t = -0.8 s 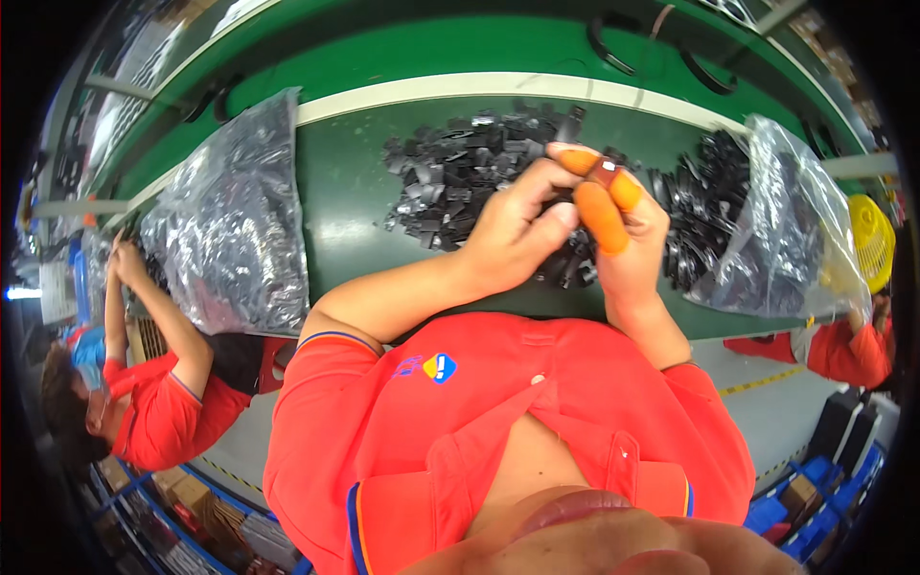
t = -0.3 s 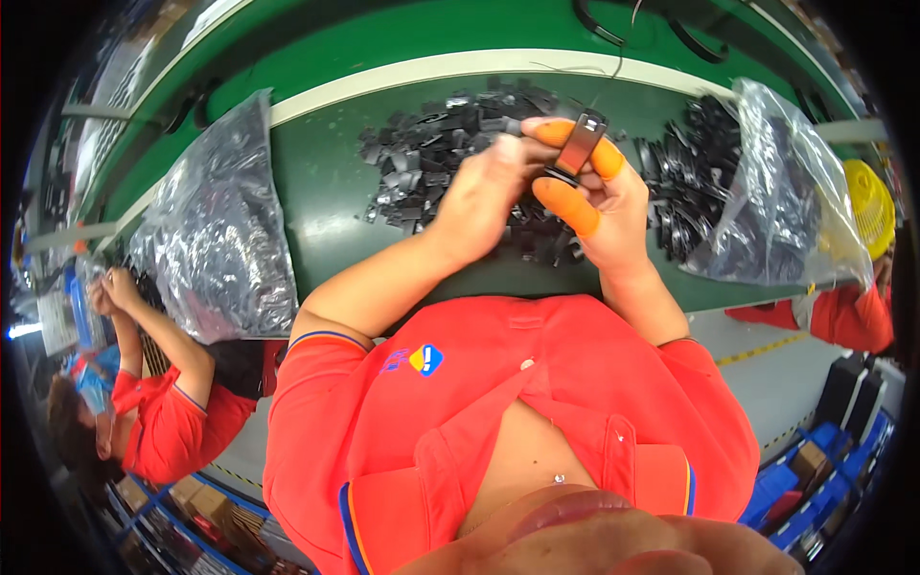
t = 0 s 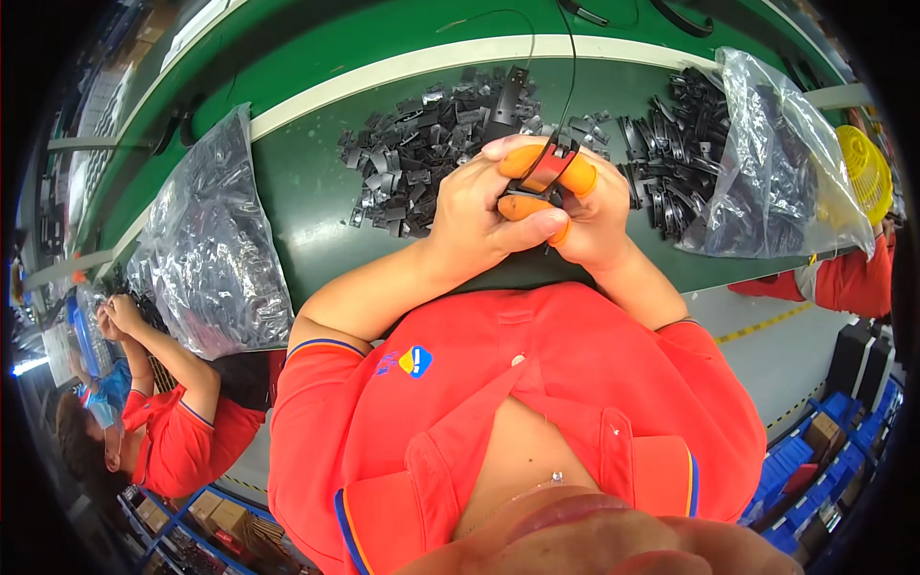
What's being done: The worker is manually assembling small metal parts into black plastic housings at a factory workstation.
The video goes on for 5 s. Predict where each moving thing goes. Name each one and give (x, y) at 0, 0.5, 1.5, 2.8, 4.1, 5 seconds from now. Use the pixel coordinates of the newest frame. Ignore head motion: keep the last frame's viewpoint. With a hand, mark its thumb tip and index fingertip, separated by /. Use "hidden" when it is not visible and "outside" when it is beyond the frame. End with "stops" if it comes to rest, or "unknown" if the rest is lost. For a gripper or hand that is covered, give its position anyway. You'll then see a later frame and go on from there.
black curved headband with wire: (529, 187) (525, 196) (542, 180) outside stops
left hand: (564, 227)/(550, 160) (569, 227)/(561, 188) (539, 196)/(549, 190) (292, 73)/(299, 68) (263, 86)/(294, 74) (296, 72)/(304, 61)
right hand: (509, 198)/(513, 157) (518, 205)/(511, 176) (572, 169)/(526, 149) (602, 105)/(594, 93) (613, 109)/(602, 98) (617, 112)/(597, 94)

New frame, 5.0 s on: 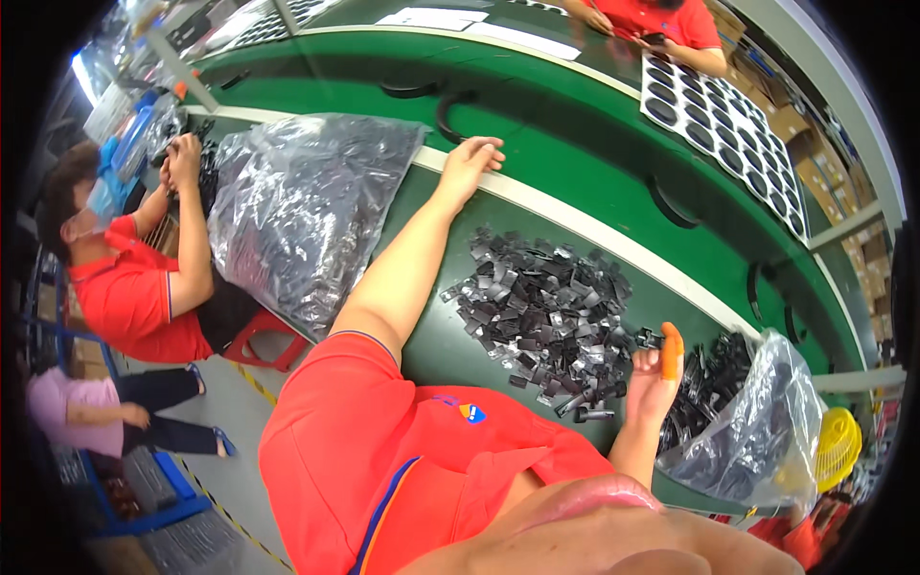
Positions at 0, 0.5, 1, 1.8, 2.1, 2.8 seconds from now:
black curved headband with wire: (408, 91) (408, 91) (408, 91) (408, 91) (408, 91) (469, 106)
left hand: (489, 147)/(497, 142) (487, 139)/(511, 157) (503, 146)/(513, 156) (502, 154)/(509, 159) (504, 153)/(511, 159) (453, 86)/(435, 88)

